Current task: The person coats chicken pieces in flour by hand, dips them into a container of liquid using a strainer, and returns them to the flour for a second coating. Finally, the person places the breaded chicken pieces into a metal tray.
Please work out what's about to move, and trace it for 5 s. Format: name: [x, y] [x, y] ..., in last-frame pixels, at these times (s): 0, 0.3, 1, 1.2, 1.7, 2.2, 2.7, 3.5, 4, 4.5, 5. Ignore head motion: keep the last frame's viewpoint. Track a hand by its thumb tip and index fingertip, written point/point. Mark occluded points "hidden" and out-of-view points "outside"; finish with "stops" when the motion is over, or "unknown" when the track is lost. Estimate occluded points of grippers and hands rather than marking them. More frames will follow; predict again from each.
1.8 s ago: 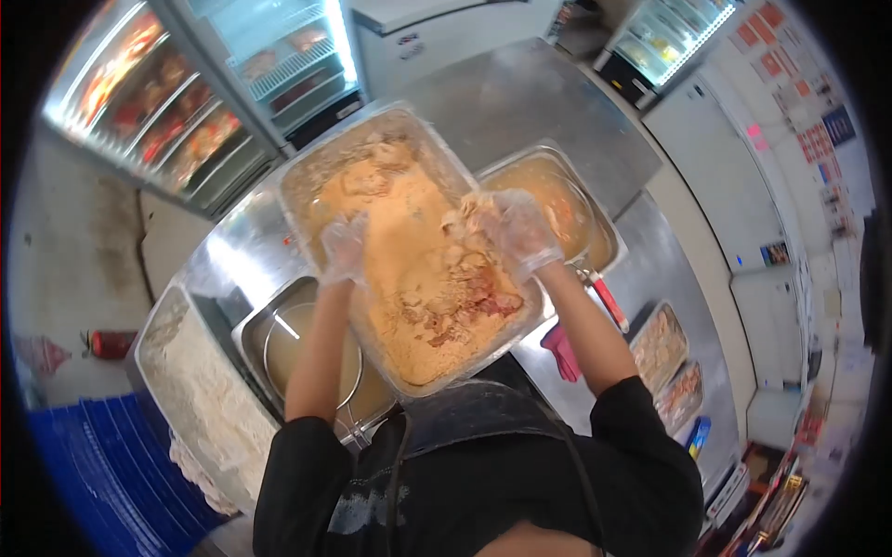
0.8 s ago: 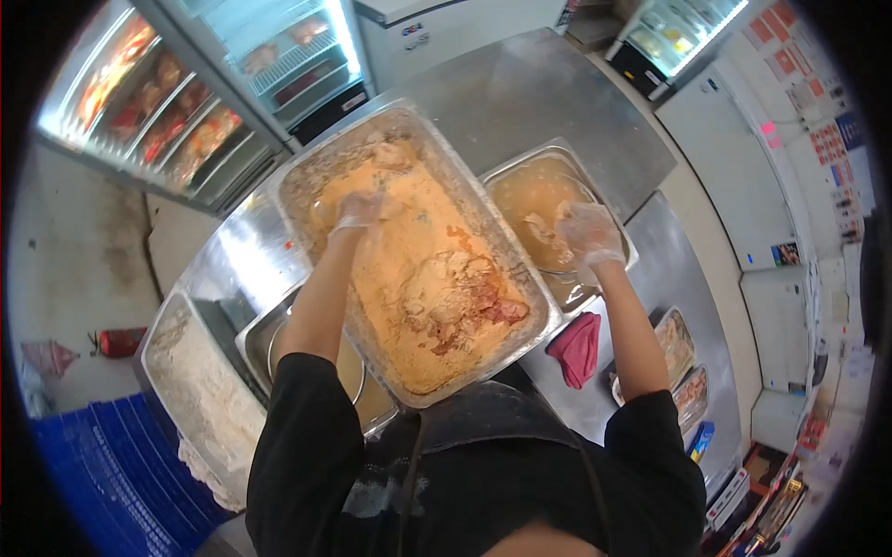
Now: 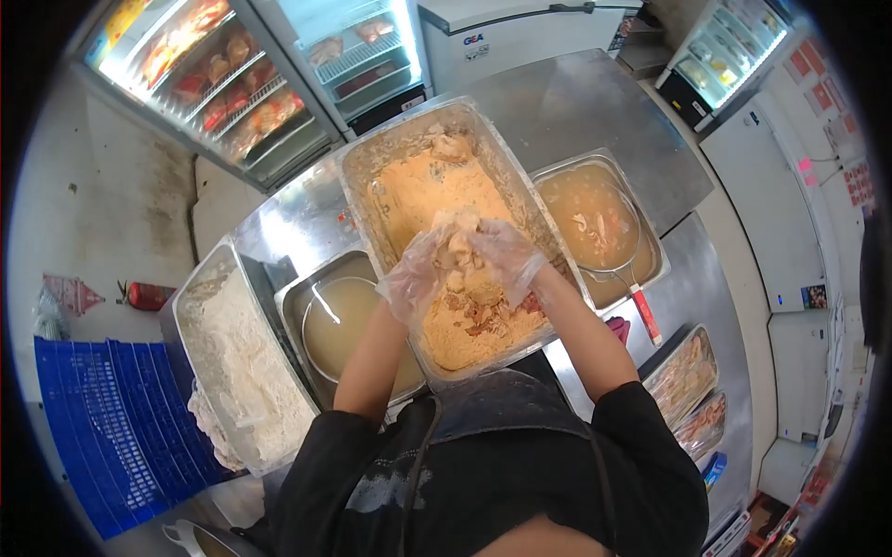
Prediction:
floured chicken piece: [456, 240] [453, 256] [450, 243] [521, 214] [601, 213] stops
floured chicken piece: [450, 146] [450, 146] [450, 146] [450, 146] [445, 146] [466, 196] [416, 239] [439, 234] [452, 242] [444, 249] [445, 237]
left hand: [432, 244]/[453, 225] [428, 268]/[451, 245] [474, 237]/[470, 219] [488, 215]/[494, 210] [459, 150]/[436, 155] [460, 178]/[457, 176] [405, 241]/[396, 229] [436, 230]/[426, 233] [429, 230]/[453, 225] [444, 236]/[465, 231] [442, 229]/[446, 221]
right hand: [465, 234]/[464, 236] [458, 269]/[466, 262] [473, 261]/[484, 260] [541, 229]/[548, 230] [619, 219]/[630, 220] [493, 200]/[508, 160] [425, 260]/[428, 221] [439, 247]/[448, 240] [443, 256]/[452, 242] [445, 261]/[460, 253] [447, 249]/[457, 245]

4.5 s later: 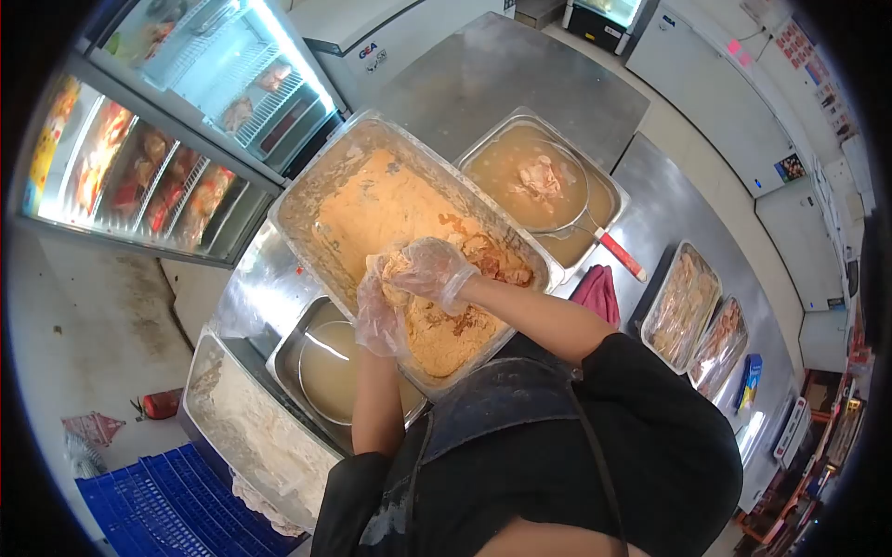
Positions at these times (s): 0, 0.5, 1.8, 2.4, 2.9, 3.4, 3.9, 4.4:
floured chicken piece: [390, 269] [387, 257] [551, 172] [549, 208] stops
left hand: [382, 259]/[402, 245] [377, 253]/[380, 243] [381, 272]/[382, 266] [385, 278]/[381, 266] [396, 286]/[391, 276] [376, 300]/[393, 292] [421, 303]/[413, 301] [408, 300]/[395, 310]
right hand: [393, 282]/[407, 267] [392, 269]/[402, 260] [559, 170]/[565, 169] [574, 174]/[581, 166] [338, 256]/[352, 231] [374, 243]/[373, 223] [618, 250]/[623, 238] [615, 262]/[623, 279]

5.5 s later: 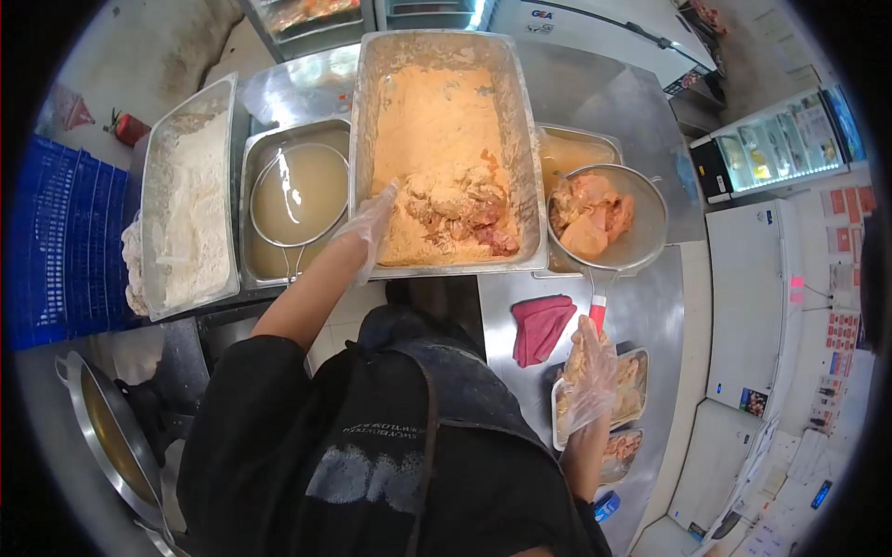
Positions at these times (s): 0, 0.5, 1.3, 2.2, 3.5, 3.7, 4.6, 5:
red-handled wire strainer: [606, 219] [504, 163] [584, 207] stops
left hand: [399, 178]/[413, 187] [412, 152]/[412, 158] [399, 213]/[387, 201] [383, 157]/[431, 165] [435, 166]/[423, 183] [420, 147]/[404, 122] [413, 130]/[416, 146] [411, 184]/[397, 186]
right hand: [584, 323]/[581, 338] [561, 292]/[571, 298] [610, 293]/[601, 305] [510, 148]/[469, 163] [440, 198]/[435, 203] [475, 169]/[466, 175] [494, 135]/[467, 145] [449, 194]/[445, 208]

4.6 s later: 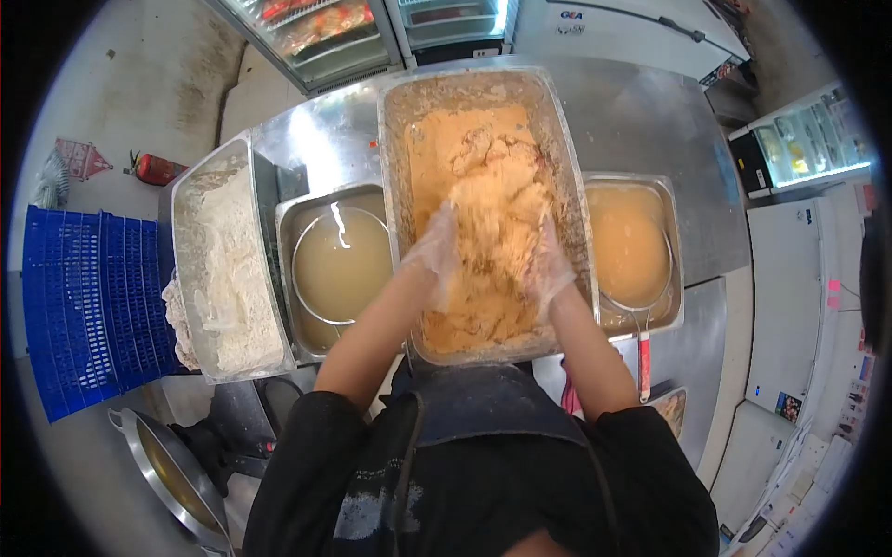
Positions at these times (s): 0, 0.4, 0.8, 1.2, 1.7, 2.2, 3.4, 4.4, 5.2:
left hand: [454, 204]/[457, 213] [456, 256]/[441, 251] [442, 239]/[446, 242] [502, 288]/[476, 280] [464, 295]/[459, 284] [463, 320]/[466, 311] [468, 315]/[462, 310] [471, 301]/[464, 287] [463, 319]/[457, 311]
right hand: [542, 211]/[513, 215] [496, 269]/[492, 272] [539, 214]/[508, 222] [523, 219]/[522, 227] [523, 288]/[530, 257] [511, 288]/[525, 265] [492, 312]/[498, 306] [509, 311]/[513, 311] [486, 313]/[492, 311]

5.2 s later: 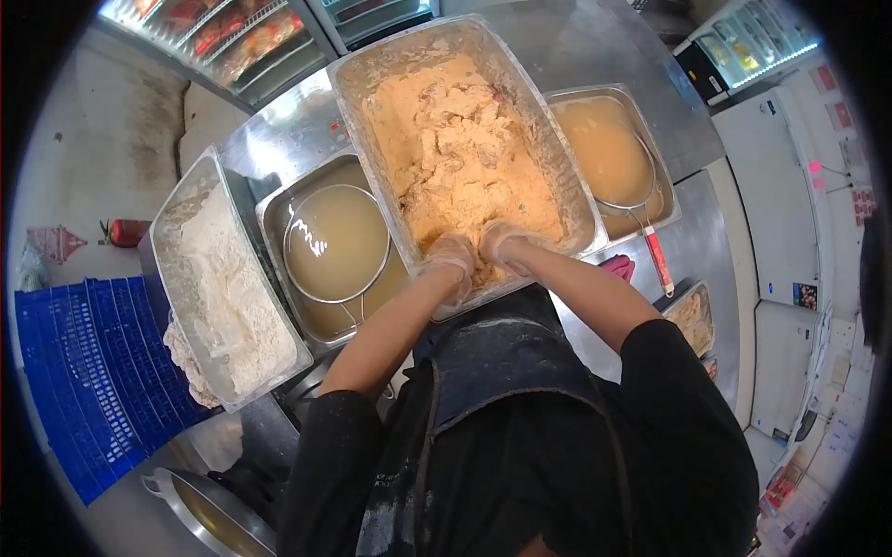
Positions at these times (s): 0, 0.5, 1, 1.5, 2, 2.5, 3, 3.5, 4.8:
left hand: [468, 262]/[460, 257] [465, 252]/[456, 241] [469, 244]/[457, 241] [469, 176]/[457, 156] [493, 156]/[486, 160] [507, 174]/[491, 166] [515, 181]/[508, 172] [522, 176]/[520, 159] [509, 186]/[506, 167]
right hand: [489, 250]/[494, 249] [507, 248]/[516, 235] [505, 239]/[521, 232] [503, 183]/[519, 168] [479, 232]/[505, 185] [518, 270]/[523, 241] [493, 263]/[514, 216] [490, 247]/[502, 216] [544, 211]/[553, 209]

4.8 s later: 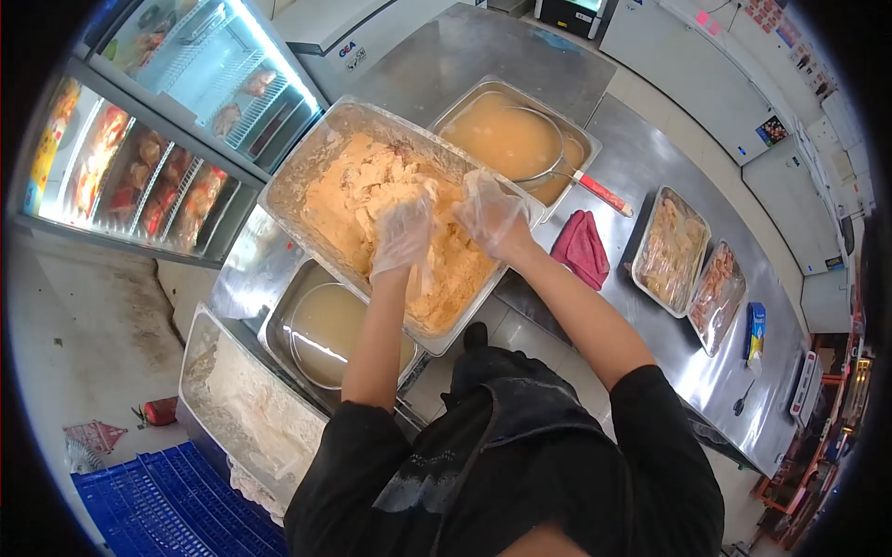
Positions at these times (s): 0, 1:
left hand: [432, 213]/[424, 201] [461, 267]/[468, 264]
right hand: [463, 214]/[472, 208] [449, 266]/[460, 214]

